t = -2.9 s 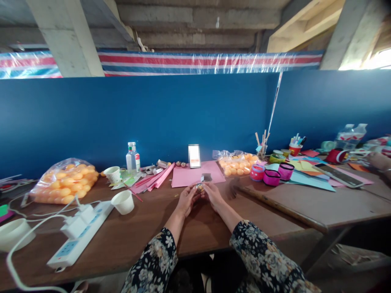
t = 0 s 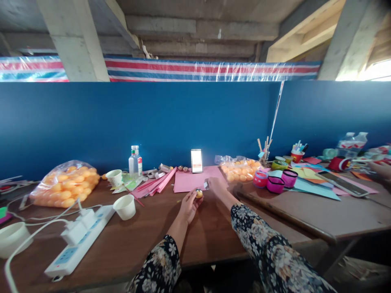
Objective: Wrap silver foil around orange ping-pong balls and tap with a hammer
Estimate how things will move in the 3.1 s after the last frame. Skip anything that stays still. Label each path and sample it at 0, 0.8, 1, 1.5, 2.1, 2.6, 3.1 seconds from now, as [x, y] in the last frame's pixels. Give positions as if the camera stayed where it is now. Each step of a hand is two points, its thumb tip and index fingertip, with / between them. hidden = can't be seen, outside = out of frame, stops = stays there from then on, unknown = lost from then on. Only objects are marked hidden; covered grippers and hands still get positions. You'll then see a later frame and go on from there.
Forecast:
small piece of silver foil: [206, 185] [206, 186] [204, 190] [202, 190] stops
right hand: [211, 183]/[210, 185] [206, 188]/[205, 190] [206, 191]/[206, 189] [205, 193]/[205, 193] [204, 194]/[204, 195] stops

